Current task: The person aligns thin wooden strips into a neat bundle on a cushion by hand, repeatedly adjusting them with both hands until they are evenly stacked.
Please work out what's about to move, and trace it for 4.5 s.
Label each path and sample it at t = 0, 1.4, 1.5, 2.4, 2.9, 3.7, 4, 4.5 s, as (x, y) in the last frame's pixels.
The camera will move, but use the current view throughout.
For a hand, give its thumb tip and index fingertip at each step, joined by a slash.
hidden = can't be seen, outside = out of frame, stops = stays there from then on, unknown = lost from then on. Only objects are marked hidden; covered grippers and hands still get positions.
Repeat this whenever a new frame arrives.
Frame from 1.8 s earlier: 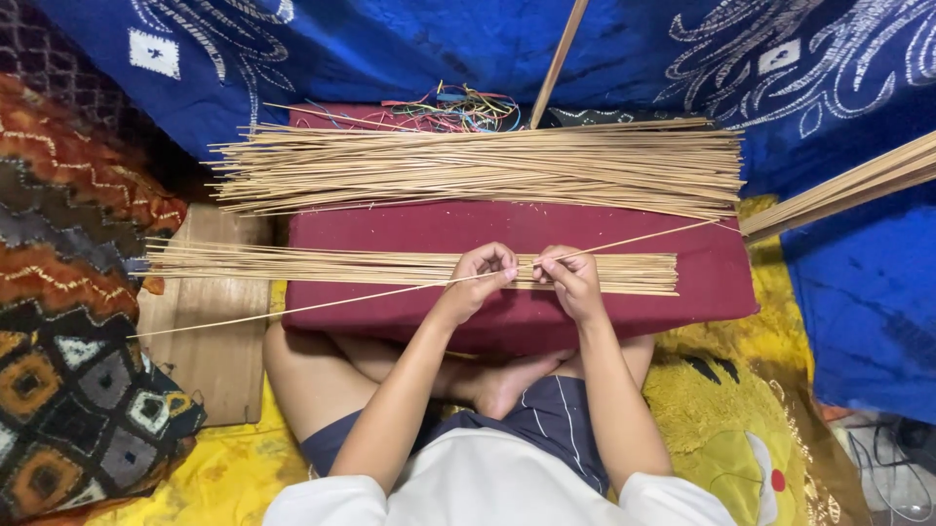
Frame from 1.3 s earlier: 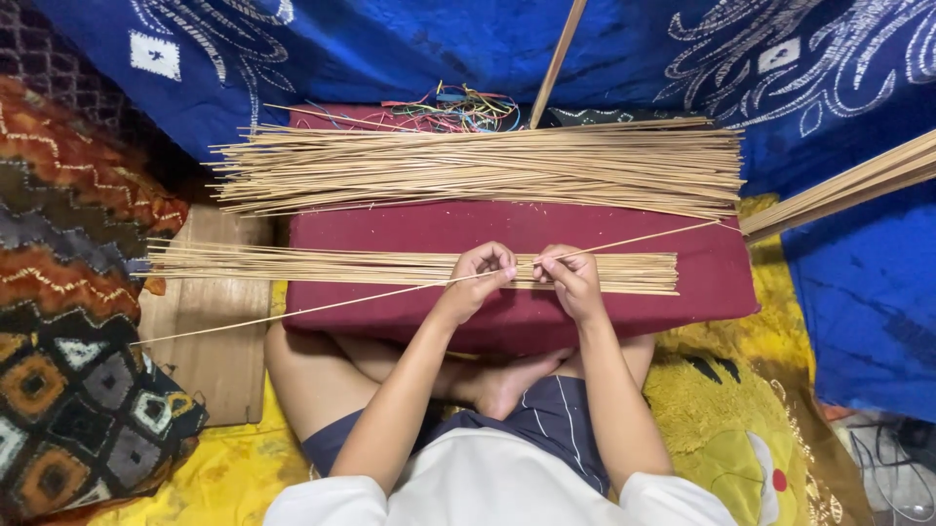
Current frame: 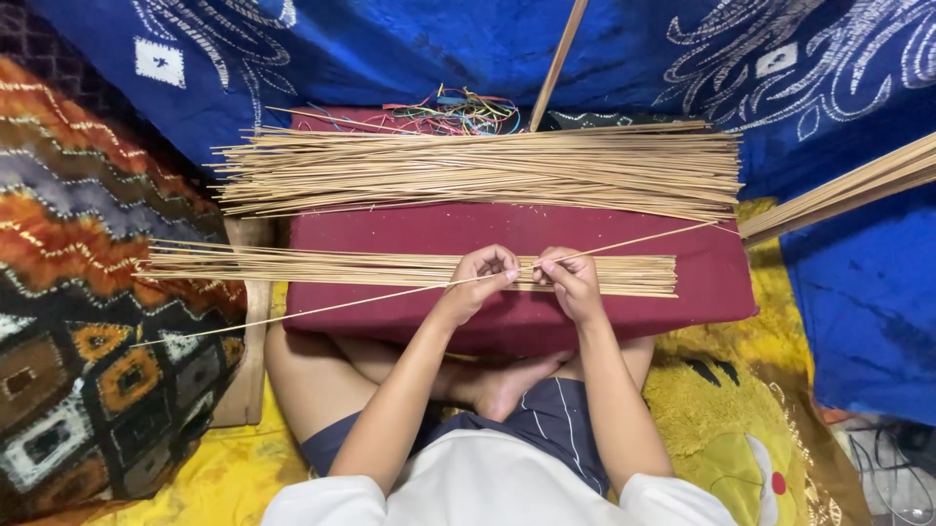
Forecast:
thin wooden strip: (436, 285) (448, 252) (447, 252) (450, 247) (459, 241) (456, 243) (450, 250) (450, 256)
left hand: (517, 274)/(508, 272) (491, 254)/(491, 248) (495, 257)/(493, 249) (484, 244)/(489, 241) (467, 236)/(475, 236) (470, 239)/(480, 239) (476, 242)/(486, 242) (493, 253)/(498, 248)
right hand: (545, 262)/(535, 266) (550, 253)/(541, 249) (547, 255)/(539, 250) (569, 241)/(558, 240) (570, 241)/(556, 238) (572, 244)/(564, 247) (566, 244)/(558, 244) (567, 240)/(556, 243)

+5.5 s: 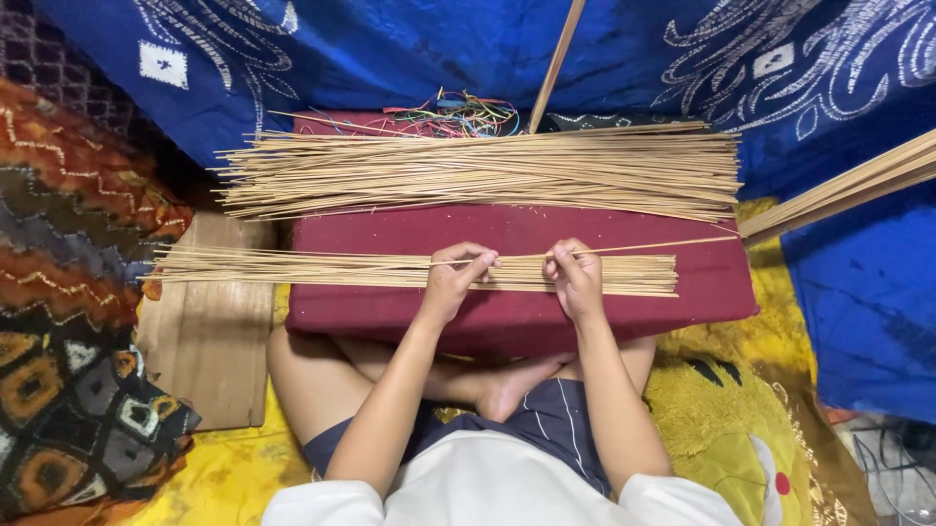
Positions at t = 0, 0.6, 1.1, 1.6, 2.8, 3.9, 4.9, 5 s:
thin wooden strip: (450, 262) (451, 257) (453, 259) (453, 262) (452, 263) (461, 251) (472, 251) (469, 246)
left hand: (494, 256)/(498, 253) (497, 260)/(499, 253) (493, 258)/(497, 251) (496, 261)/(500, 254) (497, 262)/(496, 253) (478, 246)/(484, 244) (483, 247)/(487, 245) (471, 244)/(478, 242)
right hand: (558, 246)/(555, 258) (558, 247)/(544, 251) (557, 252)/(548, 250) (554, 248)/(550, 269) (554, 254)/(544, 252) (584, 240)/(566, 240) (559, 248)/(549, 245) (572, 244)/(562, 240)

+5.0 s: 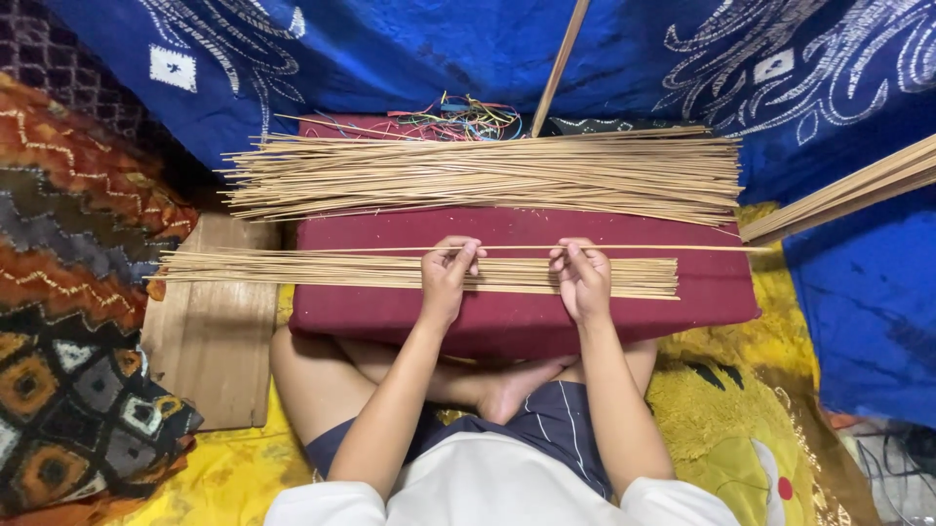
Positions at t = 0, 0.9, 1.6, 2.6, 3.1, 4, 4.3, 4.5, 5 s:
thin wooden strip: (471, 247) (460, 250) (463, 253) (446, 264) (449, 271) (445, 277) (445, 274) (444, 277) (444, 284)
left hand: (473, 245)/(480, 243) (476, 247)/(482, 246) (486, 249)/(492, 248) (514, 264)/(521, 254) (524, 266)/(523, 258) (528, 269)/(510, 269) (525, 265)/(509, 266) (523, 265)/(505, 266) (526, 270)/(503, 274)
right hand: (574, 245)/(563, 241) (563, 248)/(552, 244) (555, 253)/(541, 249) (566, 256)/(554, 252) (557, 260)/(546, 253) (554, 262)/(543, 256) (559, 259)/(547, 254) stops

